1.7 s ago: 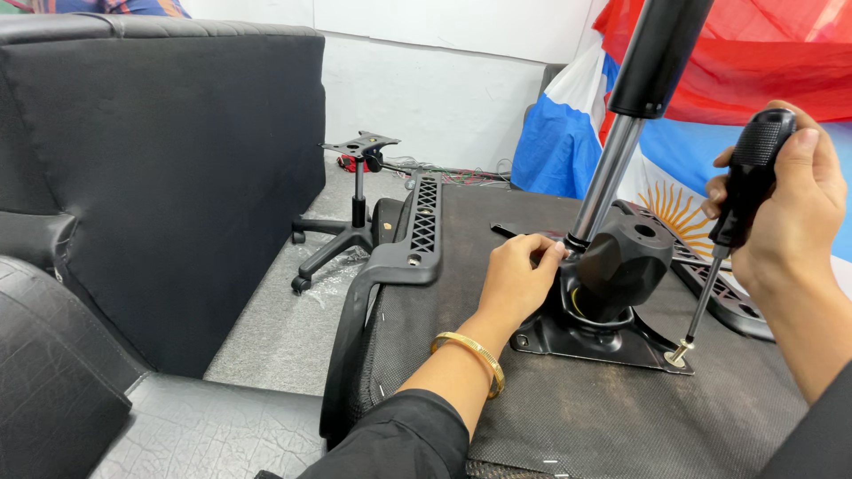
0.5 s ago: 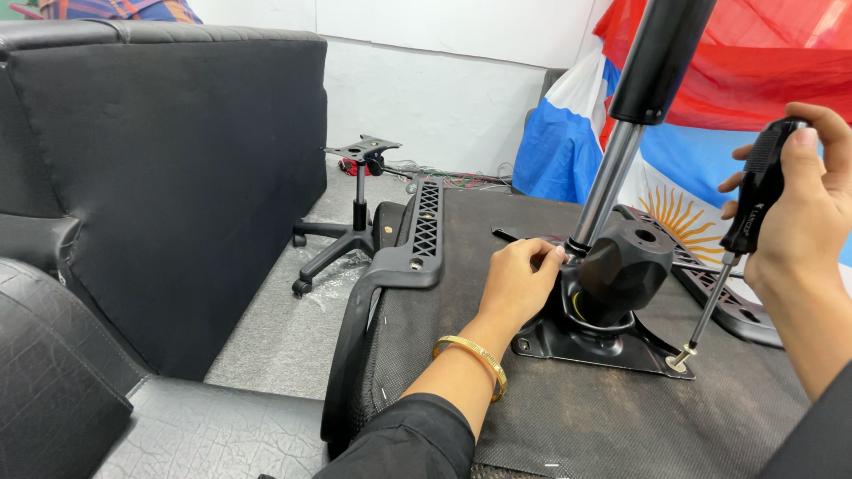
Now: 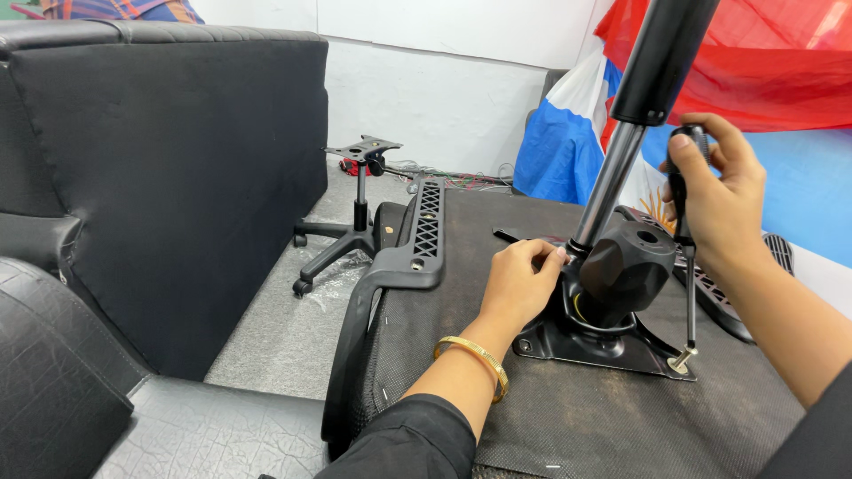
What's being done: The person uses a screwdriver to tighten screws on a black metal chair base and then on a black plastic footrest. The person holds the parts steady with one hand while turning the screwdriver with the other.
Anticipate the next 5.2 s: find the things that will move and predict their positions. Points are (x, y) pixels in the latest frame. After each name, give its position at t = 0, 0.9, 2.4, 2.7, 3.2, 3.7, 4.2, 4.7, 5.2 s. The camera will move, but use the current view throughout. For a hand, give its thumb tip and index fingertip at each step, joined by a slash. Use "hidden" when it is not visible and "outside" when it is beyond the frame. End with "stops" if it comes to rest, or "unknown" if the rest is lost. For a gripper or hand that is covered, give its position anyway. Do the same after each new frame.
black-handled screwdriver: (687, 224) (707, 224) (730, 227) (737, 227) (749, 229) (759, 232) (764, 235) (767, 235) (775, 236)
right hand: (677, 140)/(683, 120) (714, 134)/(726, 121) (757, 128)/(763, 124) (763, 124)/(776, 122) (794, 131)/(795, 124) (808, 134)/(797, 142) (785, 137)/(809, 134) (806, 147)/(804, 145) (846, 128)/(813, 136)

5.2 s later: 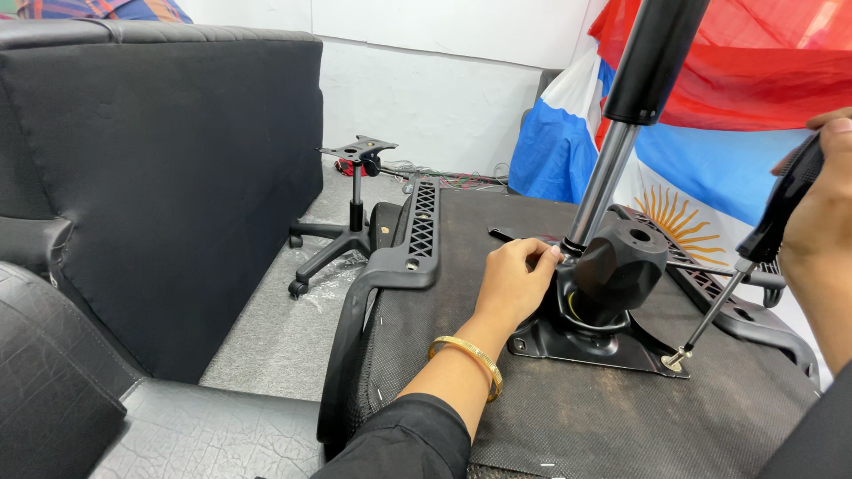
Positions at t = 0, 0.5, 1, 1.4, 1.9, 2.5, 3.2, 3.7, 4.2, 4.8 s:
black-handled screwdriver: (768, 233) (759, 234) (688, 268) (726, 285) (756, 297) (758, 301) (763, 315) (757, 323) stops
brass bolt with washer: (675, 359) (674, 361) (663, 356) (663, 356) hidden hidden hidden hidden (507, 233) (503, 249)
left hand: (556, 250)/(551, 255) (555, 250)/(552, 255) (560, 251)/(556, 256) (575, 249)/(568, 257) (685, 374)/(683, 365) (659, 358)/(655, 359) (636, 281)/(653, 257) (504, 218)/(503, 227) (524, 236)/(517, 229) (507, 248)/(518, 238)
right hand: (836, 124)/(804, 133) (797, 140)/(794, 138) (750, 190)/(734, 197) (783, 246)/(756, 240) (774, 275)/(750, 271) (773, 268)/(748, 267) (747, 252)/(727, 252) (743, 257)/(722, 256) stops

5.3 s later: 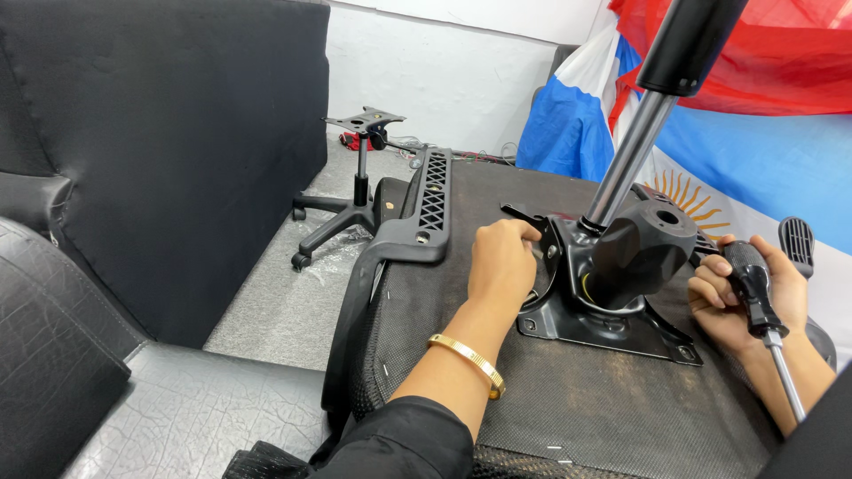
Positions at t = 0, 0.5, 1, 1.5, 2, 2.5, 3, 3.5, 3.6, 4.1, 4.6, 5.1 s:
black-handled screwdriver: (763, 317) (757, 320) (719, 338) (737, 335) (736, 334) (726, 320) (732, 320) (750, 317) (749, 316) (768, 315) (784, 289) (543, 79)
black metal chair mechanism with gas cylinder: (604, 266) (604, 266) (605, 264) (627, 255) (627, 255) (627, 252) (641, 251) stops
brass bolt with washer: (519, 244) (524, 257) (529, 270) stops
left hand: (526, 238)/(535, 234) (556, 239)/(552, 246) (641, 311)/(606, 220) (662, 291)/(633, 208) (649, 278)/(634, 216) (632, 273)/(595, 241) (636, 271)/(597, 197) (567, 186)/(562, 166) (526, 168)/(524, 157) (417, 184)/(401, 211) (403, 143)/(401, 166) (422, 146)/(414, 161)
right hand: (755, 239)/(731, 243) (762, 231)/(726, 245) (696, 256)/(678, 270) (728, 235)/(709, 251) (741, 230)/(725, 256) (732, 231)/(725, 249) (737, 234)/(726, 252) (777, 223)/(757, 252) (779, 233)/(767, 260) (830, 235)/(783, 272) outside/(819, 199) (583, 10)/(575, 10)

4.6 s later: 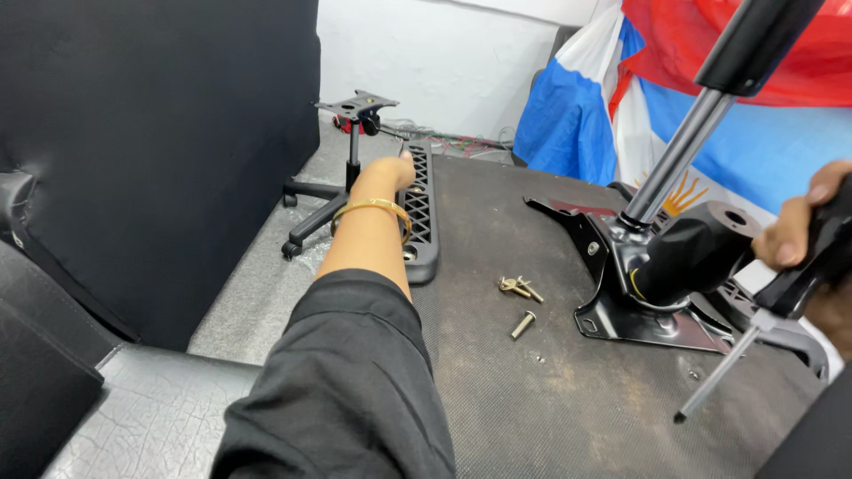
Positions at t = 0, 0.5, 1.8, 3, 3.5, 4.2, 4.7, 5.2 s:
black-handled screwdriver: (779, 299) (544, 79) (478, 94) (489, 85) (470, 93) stops
left hand: (395, 140)/(393, 163) (414, 142)/(406, 157) (446, 118)/(450, 120) (422, 129)/(421, 133) (453, 143)/(447, 146) (455, 145)/(447, 147) (431, 122)/(440, 154) (419, 169)/(409, 172)
right hand: outside/(818, 210) (589, 8)/(580, 6) (483, 50)/(483, 45) (516, 41)/(523, 35) (488, 55)/(498, 34) (483, 59)/(493, 32) (485, 57)/(486, 29) (482, 53)/(482, 32)

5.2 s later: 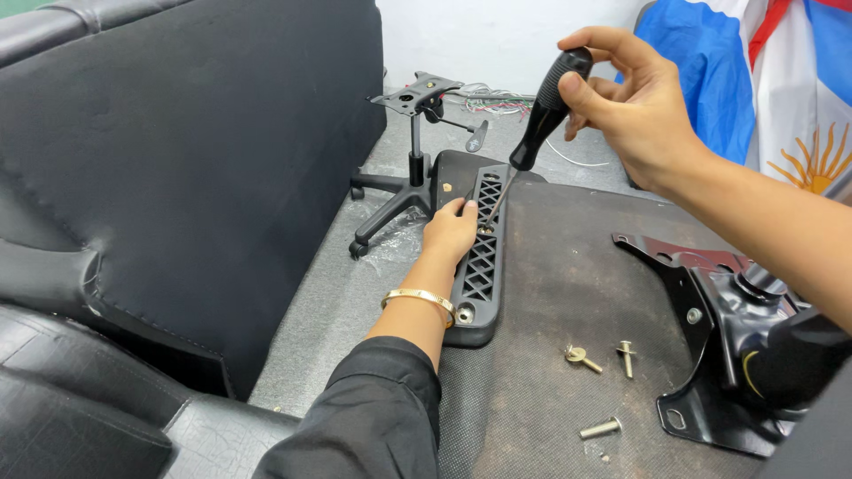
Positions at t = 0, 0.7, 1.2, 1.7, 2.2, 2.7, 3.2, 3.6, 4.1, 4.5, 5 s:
black-handled screwdriver: (535, 137) (536, 136) (534, 134) (548, 156) (558, 172) (558, 169) (555, 160) (541, 152) (541, 152) (524, 142) (496, 145)
left hand: (473, 202)/(462, 199) (476, 201)/(471, 189) (471, 200)/(451, 217) (474, 203)/(450, 214) stops
right hand: (562, 83)/(562, 44) (558, 89)/(567, 48) (553, 87)/(562, 49) (570, 119)/(586, 79) (582, 126)/(594, 101) (584, 127)/(619, 112) (582, 113)/(597, 83) (566, 118)/(572, 82) (546, 119)/(578, 68) (521, 106)/(573, 51) (497, 126)/(511, 65)

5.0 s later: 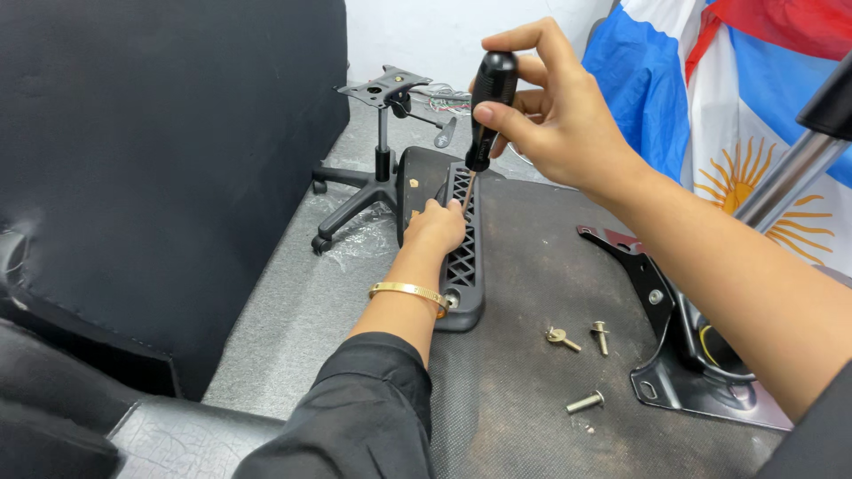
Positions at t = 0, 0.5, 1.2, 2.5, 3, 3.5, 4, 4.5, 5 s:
black-handled screwdriver: (485, 133) (508, 124) (502, 126) (522, 136) (532, 147) (537, 172) (542, 170) (540, 165) (540, 155)
right hand: (486, 113)/(502, 51) (517, 95)/(534, 35) (515, 97)/(512, 48) (551, 98)/(557, 51) (563, 111)/(573, 69) (558, 152)/(581, 102) (571, 141)/(593, 104) (573, 134)/(593, 94) (576, 121)/(590, 77)

